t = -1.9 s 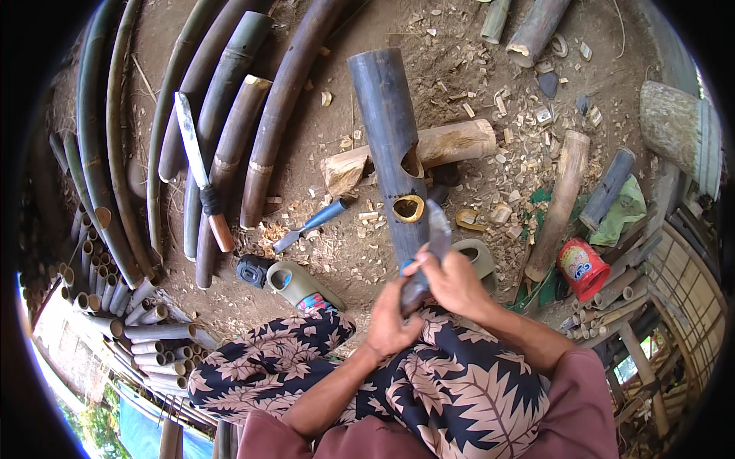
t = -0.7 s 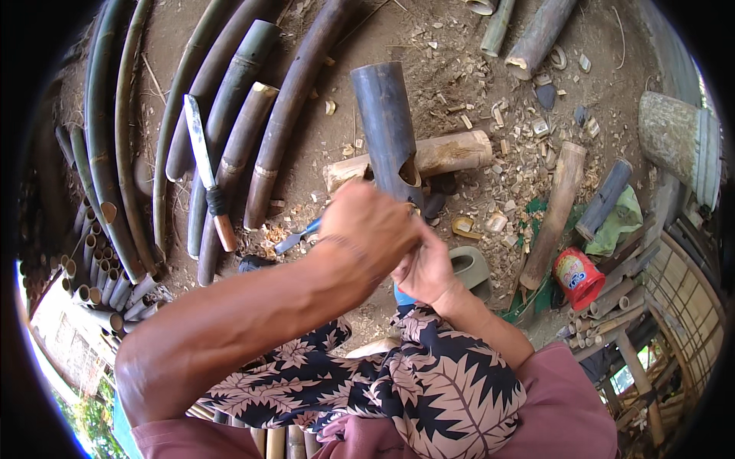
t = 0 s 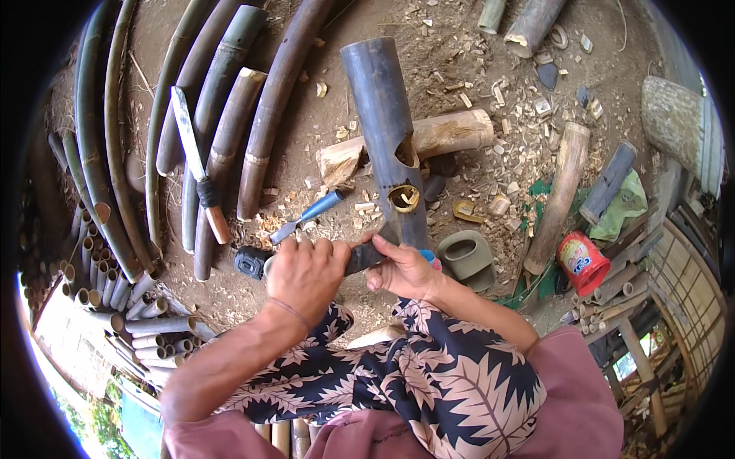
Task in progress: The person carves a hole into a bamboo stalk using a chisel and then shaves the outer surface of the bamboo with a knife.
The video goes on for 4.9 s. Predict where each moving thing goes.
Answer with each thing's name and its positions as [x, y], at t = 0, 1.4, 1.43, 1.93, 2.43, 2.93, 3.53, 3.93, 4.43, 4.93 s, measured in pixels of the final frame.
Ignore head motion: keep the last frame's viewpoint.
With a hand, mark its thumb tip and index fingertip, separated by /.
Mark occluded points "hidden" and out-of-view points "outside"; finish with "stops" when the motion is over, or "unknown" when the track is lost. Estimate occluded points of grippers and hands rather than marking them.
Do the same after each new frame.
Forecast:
dark-handled carving knife: [358, 257] [363, 251] [357, 249] [396, 205] [450, 241] [468, 157] [462, 157] [444, 231] [423, 241] [450, 138]
left hand: [335, 266]/[337, 254] [369, 268]/[357, 263] [358, 262]/[344, 259] [373, 218]/[360, 211] [445, 216]/[438, 242] [395, 205]/[411, 210] [387, 202]/[408, 196] [427, 220]/[451, 220] [419, 226]/[428, 241] [386, 205]/[437, 206]
right hand: [386, 236]/[368, 245] [368, 235]/[366, 242] [363, 234]/[358, 242] [411, 196]/[389, 196] [442, 249]/[441, 226] [432, 221]/[434, 217] [412, 219]/[416, 209] [457, 242]/[452, 220] [427, 254]/[423, 225] [421, 191]/[425, 187]

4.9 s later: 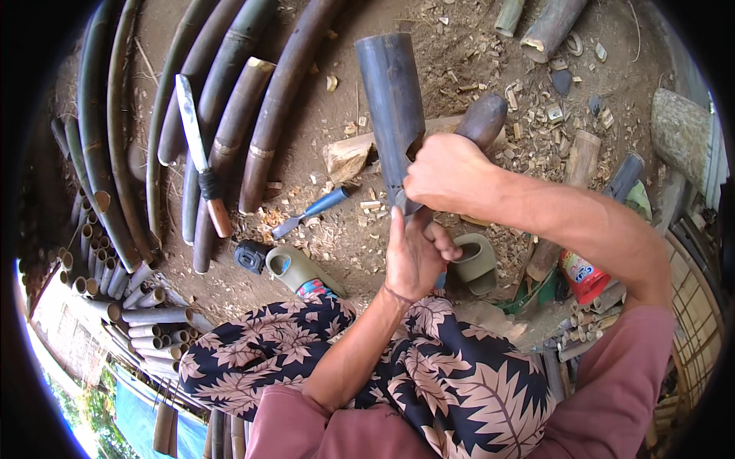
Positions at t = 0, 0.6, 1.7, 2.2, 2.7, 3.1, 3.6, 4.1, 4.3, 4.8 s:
dark-handled carving knife: [465, 140] [363, 251] [402, 262] [362, 246] [353, 149] [380, 257] [445, 251] [466, 219] [456, 226] [441, 236]
left hand: [396, 204]/[448, 209] [358, 277]/[349, 261] [390, 291]/[383, 271] [360, 262]/[348, 254] [397, 191]/[382, 190] [349, 279]/[349, 263] [439, 296]/[425, 265] [444, 211]/[472, 224] [440, 216]/[458, 227] [441, 227]/[438, 237]
right hand: [433, 192]/[437, 187] [368, 229]/[362, 249] [405, 244]/[400, 247] [368, 230]/[364, 235] [431, 193]/[411, 188] [399, 242]/[384, 241] [434, 252]/[431, 248] [478, 232]/[473, 217] [462, 240]/[461, 224] [442, 251]/[438, 224]

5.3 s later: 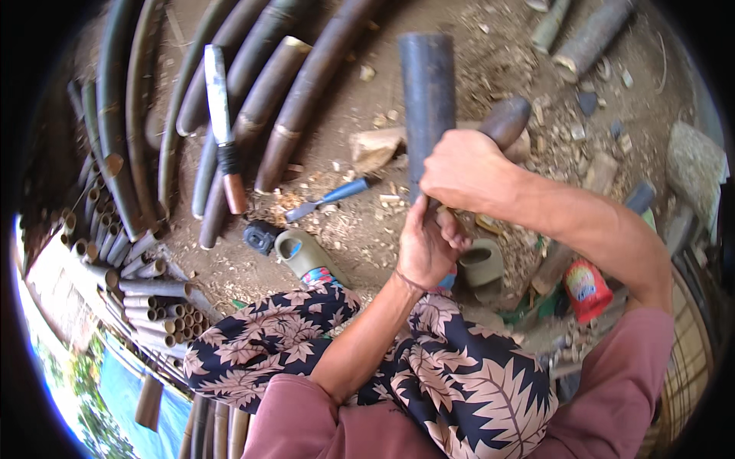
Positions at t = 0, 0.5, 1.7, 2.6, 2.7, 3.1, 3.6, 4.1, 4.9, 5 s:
dark-handled carving knife: [482, 138] [546, 218] [524, 294] [524, 294] [524, 294] [524, 294] [551, 243] [477, 232] [462, 245] [454, 248]
short brown bamboo piece with pale node: [248, 124] [248, 124] [373, 275] [572, 415] [561, 395] [680, 332] [238, 126] [251, 117] stops
machete with black-wrapped wooden handle: [222, 132] [223, 128] [199, 131] stops
left hand: [418, 193]/[445, 218] [261, 151]/[224, 138] [453, 425]/[486, 234] [539, 400]/[583, 402] [534, 395]/[576, 394] [627, 397]/[693, 302] [259, 136]/[239, 117] [460, 214]/[489, 210] [457, 223]/[478, 220] [449, 227]/[467, 227]
right hand: [446, 191]/[454, 188] [535, 214]/[553, 191] [495, 297]/[512, 284] unknown

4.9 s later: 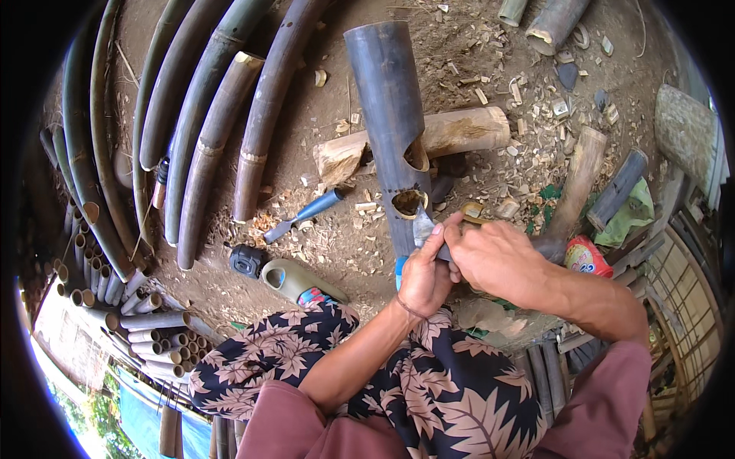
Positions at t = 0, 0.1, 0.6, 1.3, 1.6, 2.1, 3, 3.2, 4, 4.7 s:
dark-handled carving knife: [446, 248] [438, 252] [419, 258] [498, 181] [431, 225] [356, 258] [351, 253] [396, 269] [411, 277] [431, 251]
left hand: [436, 226]/[459, 217] [429, 231]/[449, 226] [419, 230]/[420, 247] [399, 203]/[424, 209] [417, 245]/[446, 234] [359, 281]/[342, 266] [327, 270]/[330, 254] [387, 296]/[382, 276] [375, 294]/[378, 280] [432, 296]/[417, 268]
right hand: [466, 264]/[459, 234] [457, 269]/[451, 235] [423, 273]/[424, 236] [434, 227]/[440, 223] [440, 222]/[452, 217] [363, 234]/[356, 255] [387, 245]/[370, 243] [401, 250]/[396, 253] [412, 262]/[402, 262] [425, 241]/[423, 244]

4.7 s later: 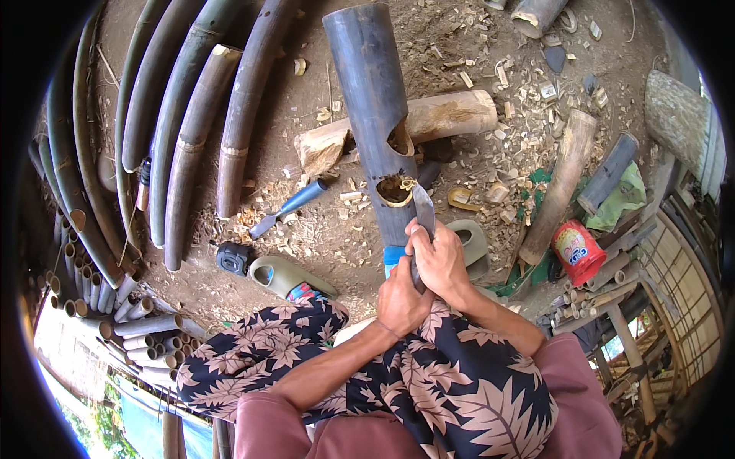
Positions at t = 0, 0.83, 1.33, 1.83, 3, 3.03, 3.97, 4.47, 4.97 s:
dark-handled carving knife: [421, 239] [353, 160] [421, 250] [459, 206] [439, 124] [449, 143] [518, 207] stops
short brown bamboo piece with pale node: [188, 147] [188, 147] [188, 147] [188, 147] [188, 147] [188, 147] [98, 385] outside [491, 444]
left hand: [424, 284]/[407, 256] [365, 185]/[356, 186] [423, 283]/[413, 255] [428, 200]/[451, 212] [370, 201]/[420, 214] [367, 206]/[421, 221] [174, 436]/[98, 229] [530, 444]/[619, 442] [500, 408]/[560, 397]
right hand: [415, 228]/[412, 232] [419, 183]/[398, 180] [408, 252]/[405, 242] [470, 221]/[468, 209] [419, 179]/[422, 173] [424, 177]/[425, 170] [502, 254]/[522, 238] [539, 315]/[567, 301] unknown

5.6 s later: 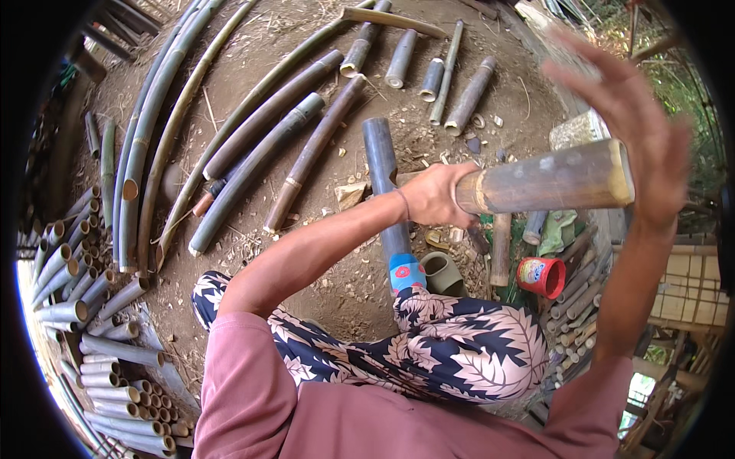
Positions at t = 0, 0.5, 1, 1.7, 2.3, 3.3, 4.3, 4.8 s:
dark-handled carving knife: [477, 238] [473, 233] [407, 237] [456, 220] [486, 210] stops
thick gray bamboo tube with carved holes: [386, 193] [386, 193] [386, 193] [386, 193] [386, 193] [386, 193] [373, 228] [336, 190]
short brown bamboo piece with pale node: [477, 192] [492, 192] [492, 192] [490, 189] [485, 219] [263, 162] [281, 174] [281, 174]
left hand: [477, 221]/[486, 181] [320, 225]/[313, 214] [314, 219]/[308, 211] [433, 219]/[441, 163] [460, 225]/[453, 194] [256, 193]/[242, 172] [393, 224]/[389, 226] [335, 215]/[315, 182]
right hand: [666, 126]/[601, 62] [470, 243]/[475, 227] [410, 251]/[413, 231] [495, 207]/[501, 194] [487, 233]/[486, 186] [417, 284]/[419, 281] [438, 388]/[443, 384] [483, 323]/[495, 310]

